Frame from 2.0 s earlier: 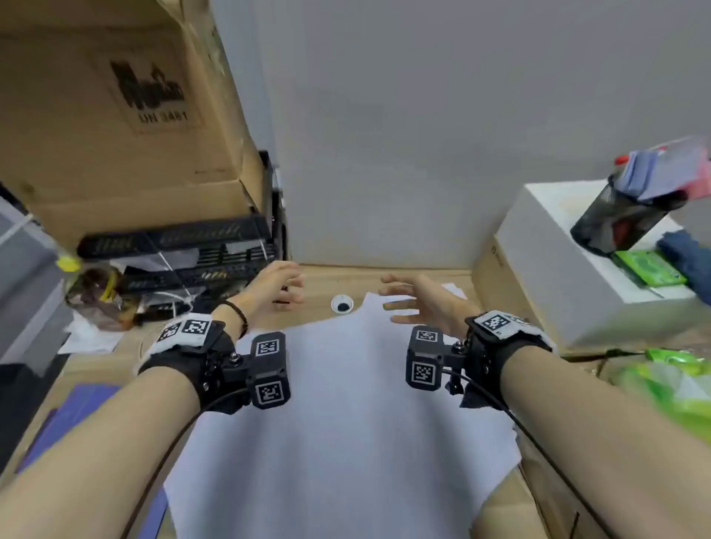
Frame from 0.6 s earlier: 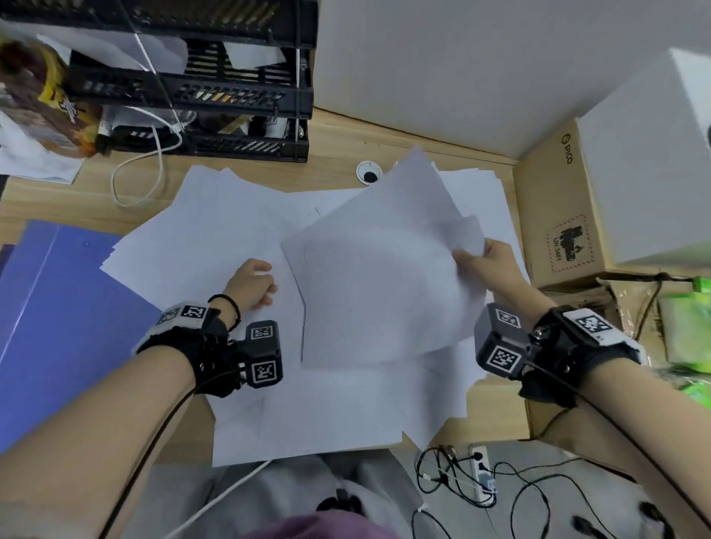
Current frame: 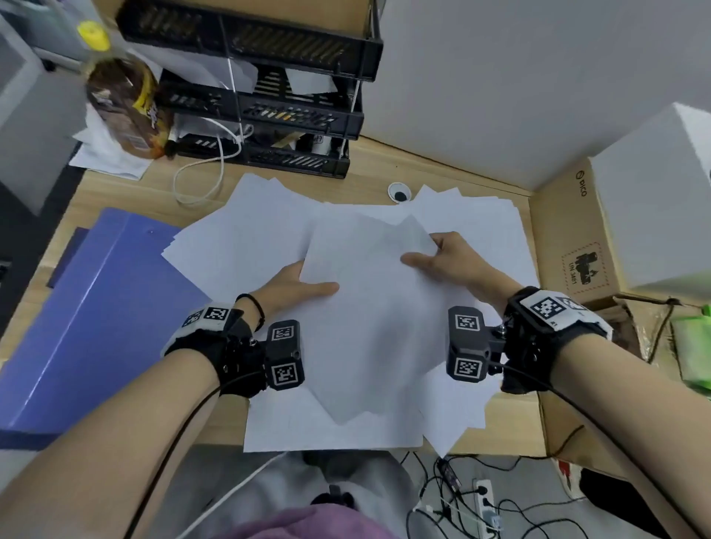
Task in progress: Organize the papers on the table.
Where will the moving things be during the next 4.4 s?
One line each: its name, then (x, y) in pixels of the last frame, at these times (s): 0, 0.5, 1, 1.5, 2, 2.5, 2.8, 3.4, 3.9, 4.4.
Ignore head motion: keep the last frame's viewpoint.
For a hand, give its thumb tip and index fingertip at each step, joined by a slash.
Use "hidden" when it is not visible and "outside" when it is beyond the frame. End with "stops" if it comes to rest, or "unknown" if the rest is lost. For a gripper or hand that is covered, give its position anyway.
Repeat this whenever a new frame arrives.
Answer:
stack of white paper sheets: (372, 311) (309, 275) (338, 308) (324, 305) (327, 302) (316, 336) (316, 340) (327, 318) (365, 213) (348, 334)
left hand: (339, 285)/(336, 271) (263, 261)/(265, 268) (280, 289)/(282, 296) (285, 280)/(272, 284) (270, 279)/(275, 283) (196, 267)/(173, 257) (243, 284)/(239, 279) (277, 250)/(269, 266) (325, 134)/(326, 124) (281, 310)/(287, 314)
right hand: (402, 258)/(410, 265) (399, 266)/(410, 258) (373, 284)/(381, 278) (359, 268)/(369, 260) (354, 289)/(356, 284) (362, 306)/(359, 302) (353, 316)/(351, 316) (385, 325)/(382, 322) (394, 335)/(393, 336) (404, 314)/(410, 321)

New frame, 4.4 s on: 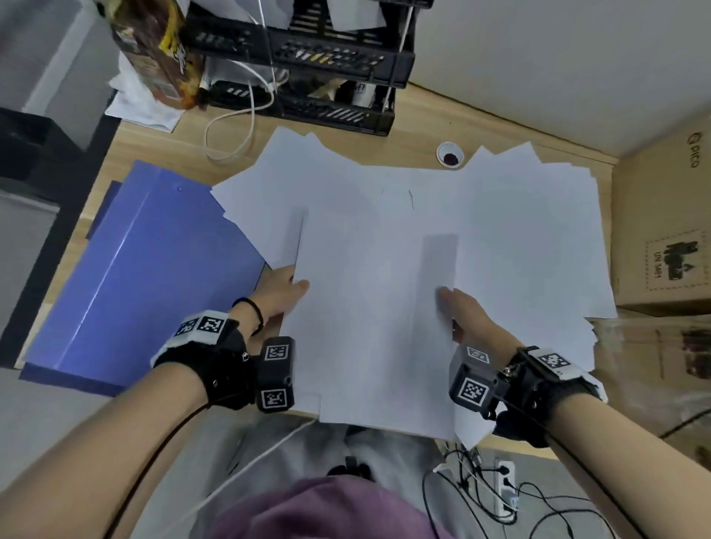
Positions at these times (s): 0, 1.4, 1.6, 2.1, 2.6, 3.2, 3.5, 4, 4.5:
stack of white paper sheets: (375, 311) (401, 161) (412, 242) (387, 278) (445, 241) (427, 235) (422, 236) (417, 239) (435, 238)
left hand: (307, 280)/(313, 284) (349, 193)/(347, 170) (335, 266)/(342, 256) (340, 273)/(349, 255) (392, 237)/(404, 225) (382, 234)/(388, 230) (381, 234)/(381, 230) (379, 233)/(372, 230) (395, 239)/(402, 229)
right hand: (441, 296)/(446, 305) (440, 196)/(432, 184) (409, 261)/(409, 247) (413, 307)/(407, 308) (528, 266)/(543, 261) (489, 226)/(520, 211) (471, 208)/(511, 184) (490, 206)/(511, 216) (488, 232)/(494, 232)

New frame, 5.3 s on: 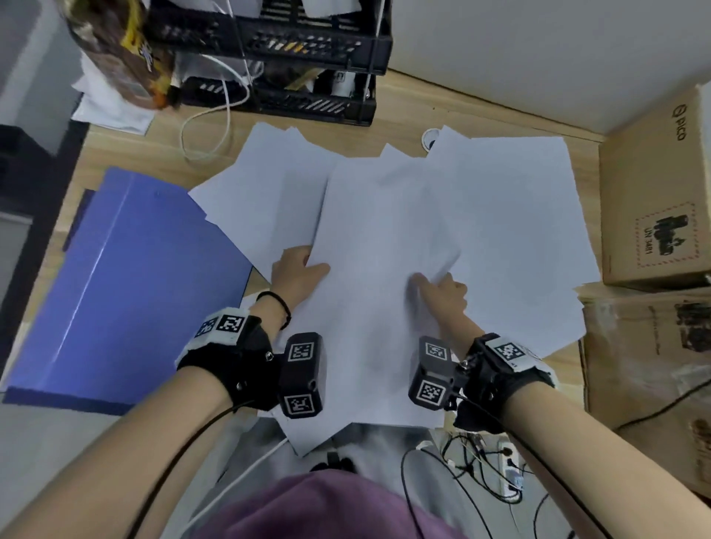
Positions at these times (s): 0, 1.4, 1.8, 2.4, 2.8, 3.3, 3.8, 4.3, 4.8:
stack of white paper sheets: (372, 278) (359, 308) (373, 304) (419, 302) (409, 295) (391, 283) (414, 282) (418, 271) (428, 251)
left hand: (329, 265)/(327, 267) (311, 277)/(311, 260) (331, 279)/(330, 266) (370, 274)/(373, 267) (351, 264)/(358, 253) (316, 259)/(326, 232) (369, 244)/(352, 242) (362, 246)/(358, 235) (398, 249)/(386, 238)
right hand: (418, 277)/(433, 281) (455, 321)/(453, 315) (439, 312)/(440, 309) (490, 280)/(481, 275) (468, 246)/(456, 262) (434, 240)/(430, 252) (464, 234)/(455, 246) (511, 232)/(488, 251) (455, 282)/(453, 290)

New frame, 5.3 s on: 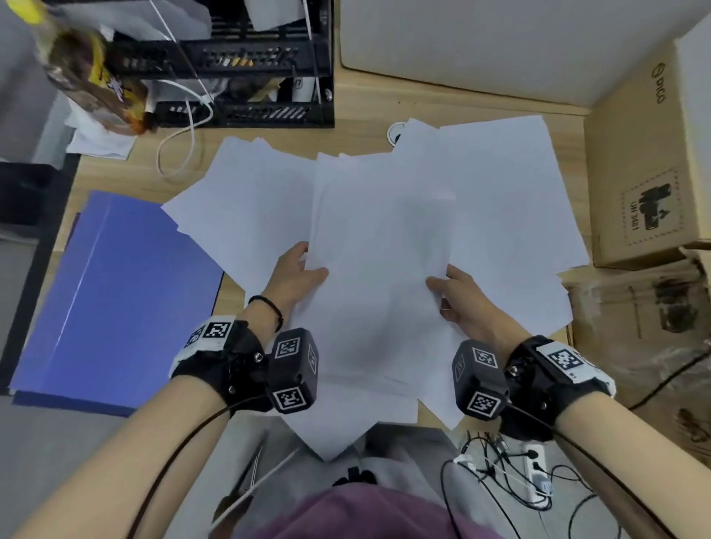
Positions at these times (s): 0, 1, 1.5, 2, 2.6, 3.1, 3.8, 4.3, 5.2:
stack of white paper sheets: (375, 278) (268, 105) (282, 210) (271, 269) (351, 283) (371, 276) (344, 136) (329, 182) (361, 234)
single white paper sheet: hidden (370, 328) (445, 210) (405, 250) hidden hidden hidden hidden hidden
left hand: (327, 268)/(327, 249) (241, 156)/(240, 151) (214, 212)/(221, 202) (233, 265)/(228, 258) (296, 267)/(300, 264) (335, 256)/(333, 248) (293, 191)/(296, 169) (273, 216)/(270, 186) (289, 257)/(299, 240)
right hand: (428, 285)/(421, 276) (432, 295)/(424, 291) (574, 245)/(581, 213) (510, 206)/(525, 213) (432, 268)/(427, 259) (425, 258)/(430, 257) (385, 202)/(382, 185) (378, 211)/(375, 188) (389, 276)/(386, 251)

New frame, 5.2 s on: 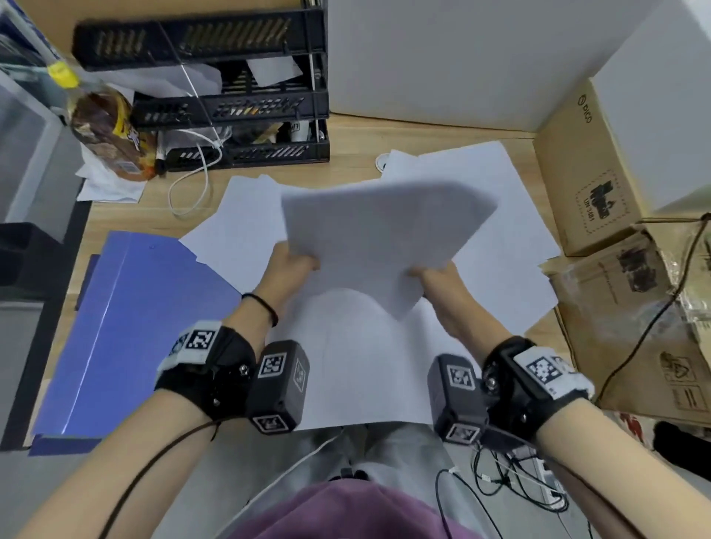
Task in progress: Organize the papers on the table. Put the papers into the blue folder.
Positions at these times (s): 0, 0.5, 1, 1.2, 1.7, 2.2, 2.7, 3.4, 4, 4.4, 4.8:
stack of white paper sheets: (378, 239) (373, 259) (362, 314) (364, 331) (344, 244) (367, 269) (368, 222) (310, 251) (387, 288) (367, 270) (321, 266)
left hand: (316, 266)/(324, 249) (324, 286)/(330, 272) (323, 246)/(315, 209) (328, 262)/(320, 255) (265, 225)/(264, 211) (296, 287)/(299, 273) (286, 234)/(290, 226) (291, 261)/(286, 249) (357, 277)/(349, 275) (337, 263)/(336, 255) (251, 252)/(253, 264)
right hand: (405, 273)/(399, 252) (405, 281)/(400, 276) (399, 295)/(405, 303) (396, 310)/(405, 321) (427, 268)/(419, 260) (419, 302)/(416, 284) (431, 268)/(426, 256) (381, 274)/(369, 277) (412, 290)/(400, 283) (397, 271)/(387, 273) (350, 278)/(340, 279)

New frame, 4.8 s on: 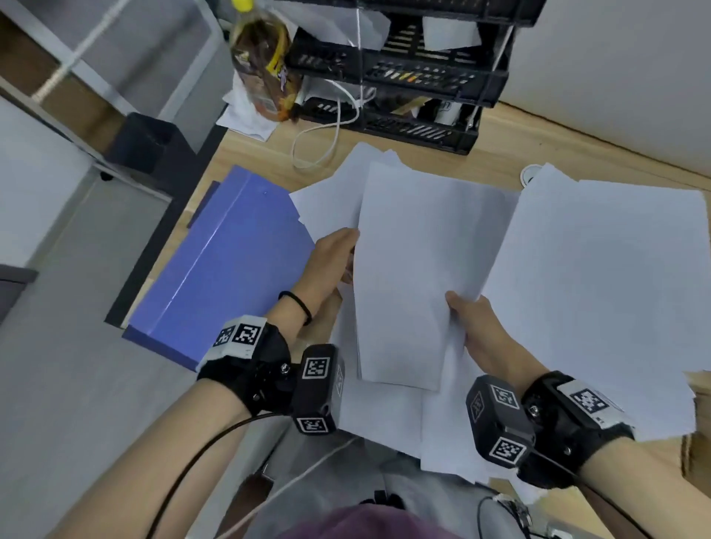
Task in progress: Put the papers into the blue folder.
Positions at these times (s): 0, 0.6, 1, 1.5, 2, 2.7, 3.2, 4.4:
stack of white paper sheets: (420, 272) (311, 290) (319, 283) (538, 327) (549, 291) (263, 228) (357, 278) (497, 296)
blue folder: (222, 267) (212, 262) (208, 263) (461, 294) (413, 322) (327, 303) (268, 257) (337, 301)
left hand: (359, 237)/(357, 252) (220, 276)/(187, 255) (201, 265)/(181, 289) (434, 272)/(418, 282) (388, 283)/(397, 277) (170, 245)/(189, 249) (194, 266)/(198, 245) (368, 274)/(360, 260)
right hand: (447, 298)/(435, 293) (337, 310)/(338, 310) (344, 302)/(339, 300) (581, 350)/(564, 339) (572, 329)/(555, 312) (299, 257)/(287, 258) (385, 293)/(381, 287) (537, 318)/(530, 331)

